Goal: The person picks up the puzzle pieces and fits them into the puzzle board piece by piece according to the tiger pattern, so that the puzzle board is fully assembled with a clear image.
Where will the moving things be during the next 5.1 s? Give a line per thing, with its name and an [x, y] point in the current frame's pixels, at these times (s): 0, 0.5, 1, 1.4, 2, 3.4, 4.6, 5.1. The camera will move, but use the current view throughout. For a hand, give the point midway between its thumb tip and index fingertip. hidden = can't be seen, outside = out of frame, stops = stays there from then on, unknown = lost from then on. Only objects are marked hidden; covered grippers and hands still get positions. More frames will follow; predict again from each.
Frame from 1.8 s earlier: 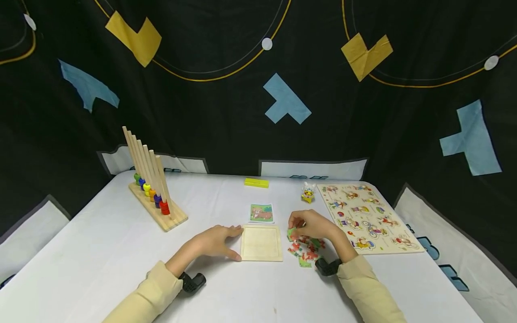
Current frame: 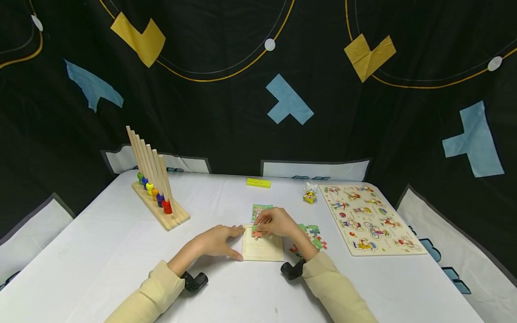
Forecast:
green edge jigsaw piece with orange patch: [301, 227] [301, 227] [301, 227] [301, 227] [301, 227] [299, 229] [295, 223] [283, 226]
right hand: [250, 226] [247, 227] [246, 227] [250, 231] [248, 231] [293, 226] [290, 218] [277, 221]

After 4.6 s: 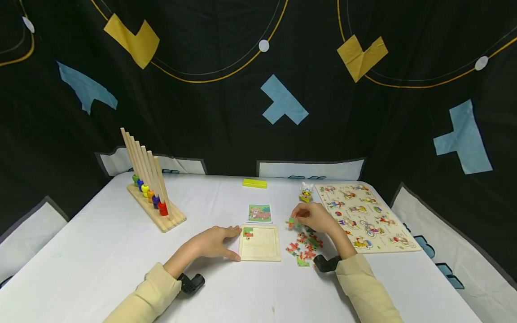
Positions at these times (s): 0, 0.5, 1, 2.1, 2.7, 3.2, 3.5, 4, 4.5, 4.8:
green edge jigsaw piece with orange patch: [292, 223] [279, 226] [269, 230] [258, 231] stops
right hand: [287, 218] [274, 221] [264, 223] [253, 226] [252, 230] [255, 232] [256, 232] [285, 224] [302, 227] [302, 227]

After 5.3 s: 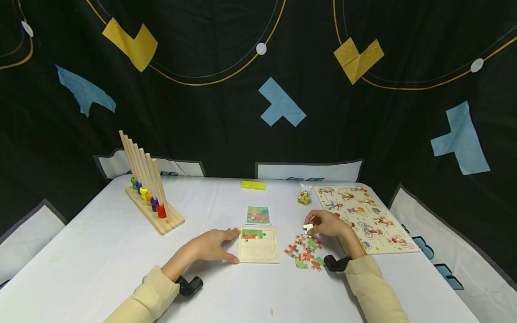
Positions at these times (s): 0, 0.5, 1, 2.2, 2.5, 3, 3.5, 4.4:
green and blue corner jigsaw piece: [308, 228] [302, 222] [288, 222] [266, 235] stops
right hand: [300, 227] [294, 219] [281, 219] [260, 230] [261, 230] [261, 230] stops

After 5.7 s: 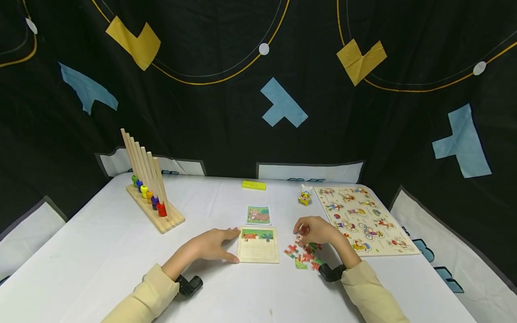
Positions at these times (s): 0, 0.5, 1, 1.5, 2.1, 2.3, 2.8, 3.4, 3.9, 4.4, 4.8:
orange tiger-face edge jigsaw piece: [300, 239] [301, 237] [300, 238] [292, 236] [279, 234] [272, 237] [255, 241] [249, 242] stops
right hand: [291, 238] [291, 239] [293, 235] [288, 230] [275, 230] [267, 232] [250, 236] [244, 238] [241, 241] stops

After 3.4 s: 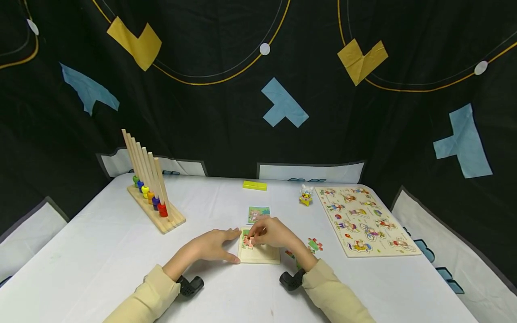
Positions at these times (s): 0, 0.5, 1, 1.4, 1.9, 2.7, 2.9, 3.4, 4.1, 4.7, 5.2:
orange tiger-body jigsaw piece: [307, 257] [307, 257] [307, 257] [307, 257] [307, 257] [307, 257] [307, 257] [307, 257] [308, 256] [309, 254] [305, 246]
right hand: [245, 238] [242, 241] [242, 242] [242, 242] [246, 239] [273, 227] [283, 232] [297, 248] [300, 252] [302, 250] [298, 240]

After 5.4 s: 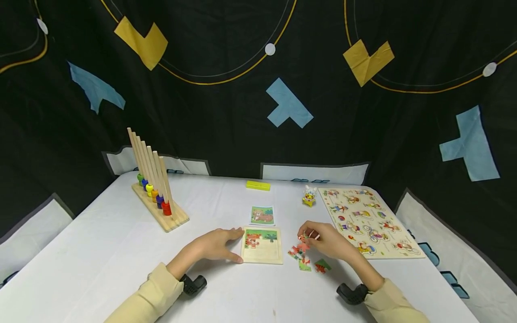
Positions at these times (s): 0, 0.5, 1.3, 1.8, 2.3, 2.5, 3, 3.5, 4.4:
orange tiger-body jigsaw piece: [303, 244] [289, 242] [265, 243] [259, 244] stops
right hand: [296, 238] [280, 234] [258, 235] [254, 237] [254, 238] [253, 242] [254, 243] [253, 244] [268, 240]

